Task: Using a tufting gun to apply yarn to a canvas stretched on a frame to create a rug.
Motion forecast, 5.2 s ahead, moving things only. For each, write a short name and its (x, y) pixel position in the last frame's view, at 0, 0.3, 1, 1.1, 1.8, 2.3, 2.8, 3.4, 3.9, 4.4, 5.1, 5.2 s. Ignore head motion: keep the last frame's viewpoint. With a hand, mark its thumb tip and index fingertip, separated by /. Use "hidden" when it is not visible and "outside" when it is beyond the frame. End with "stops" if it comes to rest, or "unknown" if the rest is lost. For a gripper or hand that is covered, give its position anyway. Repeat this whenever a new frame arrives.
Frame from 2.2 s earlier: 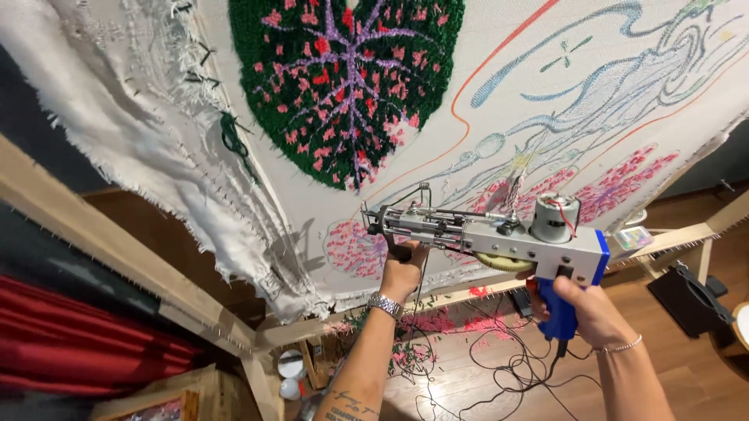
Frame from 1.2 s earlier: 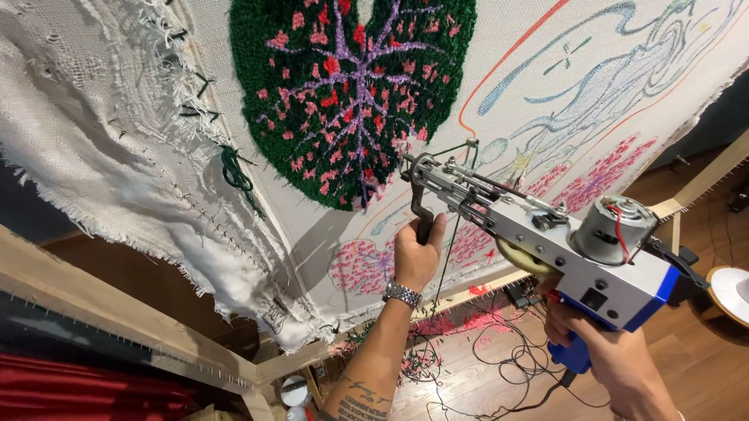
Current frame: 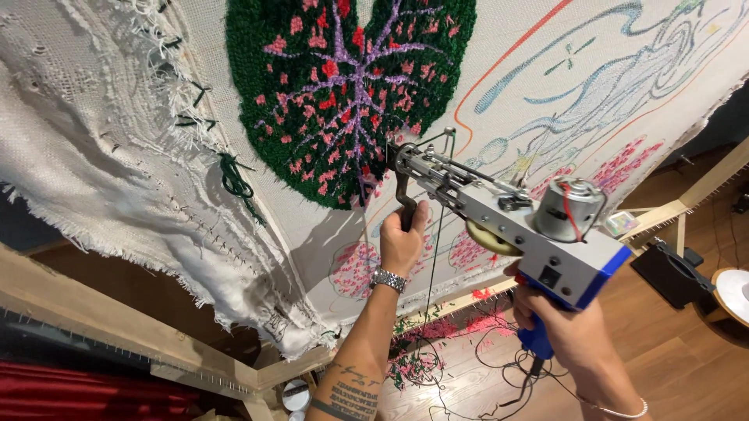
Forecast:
silver and blue tufting gun: (515, 229) (490, 222) (481, 221) (480, 222) (478, 218) (532, 218) (579, 235) (546, 235) (504, 225) (468, 224) (494, 220) (505, 222)
left hand: (424, 203)/(421, 224) (408, 191)/(404, 219) (409, 187)/(402, 214) (409, 187)/(401, 214) (405, 179)/(404, 206) (451, 205)/(455, 203) (475, 220)/(479, 227) (468, 234)/(459, 236) (438, 208)/(437, 212) (420, 196)/(413, 203) (432, 192)/(425, 199) (438, 196)/(431, 197)
right hand: (523, 290)/(518, 273) (494, 286)/(492, 272) (488, 288)/(488, 273) (488, 288)/(487, 274) (496, 290)/(500, 270) (551, 294)/(544, 271) (603, 318)/(587, 299) (567, 307)/(561, 295) (520, 298)/(516, 277) (486, 292)/(488, 279) (509, 291)/(513, 284) (520, 291)/(524, 283)

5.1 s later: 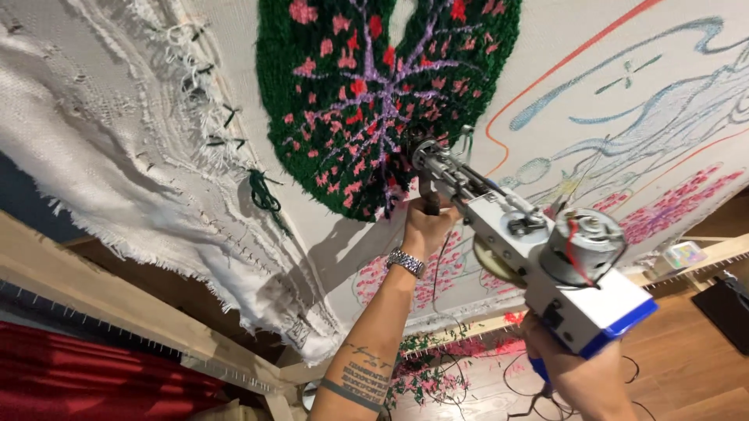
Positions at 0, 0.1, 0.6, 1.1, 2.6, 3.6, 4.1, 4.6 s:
silver and blue tufting gun: (522, 243) (534, 247) (610, 275) (579, 266) (573, 264) (511, 255) (529, 261) (548, 275)
left hand: (459, 207)/(451, 213) (464, 211)/(457, 211) (500, 239)/(498, 238) (486, 250)/(476, 253) (484, 241)/(473, 231) (453, 225)/(443, 223) (459, 227)/(448, 221) (472, 240)/(459, 233)
right hand: (531, 323)/(536, 316) (544, 325)/(549, 316) (641, 372)/(624, 341) (597, 349)/(584, 321) (592, 347)/(586, 327) (510, 337)/(511, 320) (535, 338)/(531, 314) (557, 359)/(555, 341)

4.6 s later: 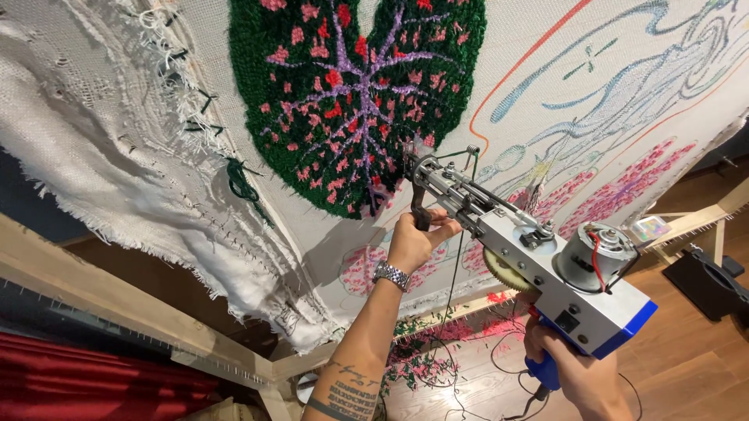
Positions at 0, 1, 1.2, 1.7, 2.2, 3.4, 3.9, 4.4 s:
silver and blue tufting gun: (529, 255) (499, 229) (492, 228) (494, 225) (551, 245) (543, 239) (551, 247) (517, 231)
left hand: (455, 226)/(443, 220) (439, 208)/(431, 204) (435, 206)/(429, 202) (436, 202)/(429, 196) (466, 220)/(464, 221) (469, 229)/(464, 221) (472, 231)/(462, 223) (456, 210)/(445, 213)
right hand: (541, 333)/(538, 317) (509, 302)/(508, 286) (502, 300)/(505, 291) (505, 299)/(505, 286) (571, 324)/(565, 304) (561, 315)/(558, 301) (571, 325)/(557, 300) (530, 310)/(527, 290)

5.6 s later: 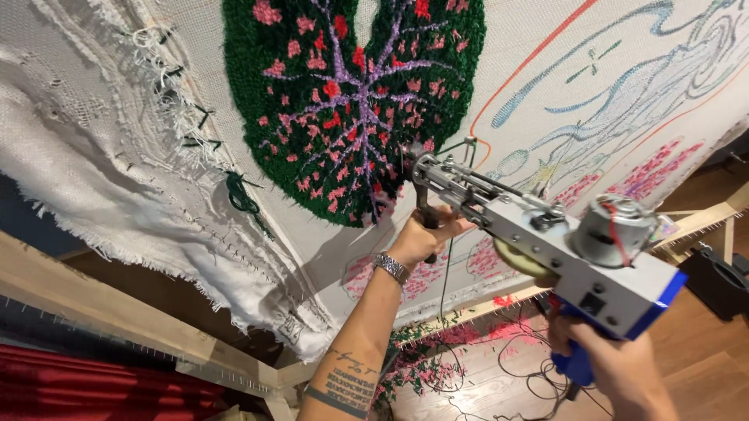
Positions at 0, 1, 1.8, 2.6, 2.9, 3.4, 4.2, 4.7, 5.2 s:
silver and blue tufting gun: (545, 243) (558, 245) (478, 237) (486, 242) (484, 244) (489, 246) (579, 268) (564, 261) (551, 257)
left hand: (465, 221)/(458, 225) (471, 232)/(459, 243) (434, 210)/(429, 207) (428, 208)/(422, 205) (428, 208)/(418, 205) (428, 205)/(421, 202) (488, 239)/(492, 246) (476, 243)/(476, 251) (478, 245)/(466, 251)
right hand: (565, 323)/(558, 302) (577, 325)/(563, 300) (494, 318)/(503, 299) (486, 320)/(485, 298) (485, 322)/(484, 300) (490, 324)/(490, 305) (594, 359)/(582, 331) (583, 351)/(574, 324) (571, 345)/(555, 313)

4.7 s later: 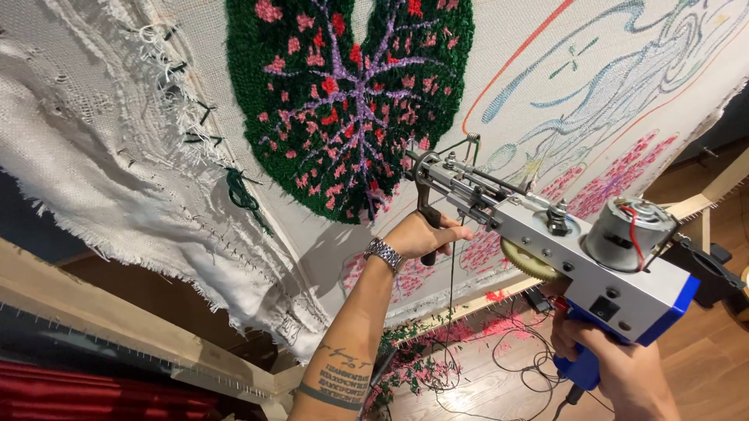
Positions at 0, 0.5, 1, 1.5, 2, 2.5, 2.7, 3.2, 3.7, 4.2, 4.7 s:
silver and blue tufting gun: (550, 243) (538, 240) (543, 241) (535, 230) (506, 215) (487, 226) (489, 220) (584, 217) (621, 252) (573, 251) (517, 291)
left hand: (467, 231)/(467, 239) (470, 232)/(458, 239) (472, 230)/(467, 233) (471, 215)/(465, 225) (443, 191)/(433, 199) (429, 197)/(433, 203) (420, 194)/(420, 195) (485, 211)/(490, 204) (417, 164)/(396, 128) (462, 241)/(459, 229) (431, 279)/(430, 274)
right hand: (571, 327)/(562, 302) (560, 321)/(544, 292) (564, 324)/(552, 299) (559, 307)/(551, 280) (574, 278)/(559, 208) (563, 280)/(543, 222) (556, 286)/(538, 212) (665, 286)/(665, 253) (680, 315)/(632, 297) (631, 307)/(593, 289) (596, 345)/(581, 304)

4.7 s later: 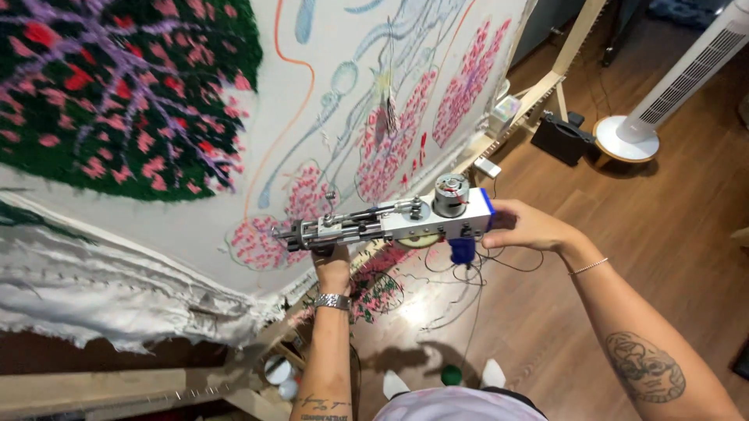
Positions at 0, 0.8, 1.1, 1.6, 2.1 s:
silver and blue tufting gun: (415, 222) (558, 182) (649, 99) outside outside
left hand: (341, 237)/(339, 233) (513, 212)/(500, 216) (613, 127)/(596, 126) outside outside
right hand: (483, 246)/(466, 214) (564, 219)/(557, 214) (636, 152)/(640, 153) (684, 20)/(684, 28) outside

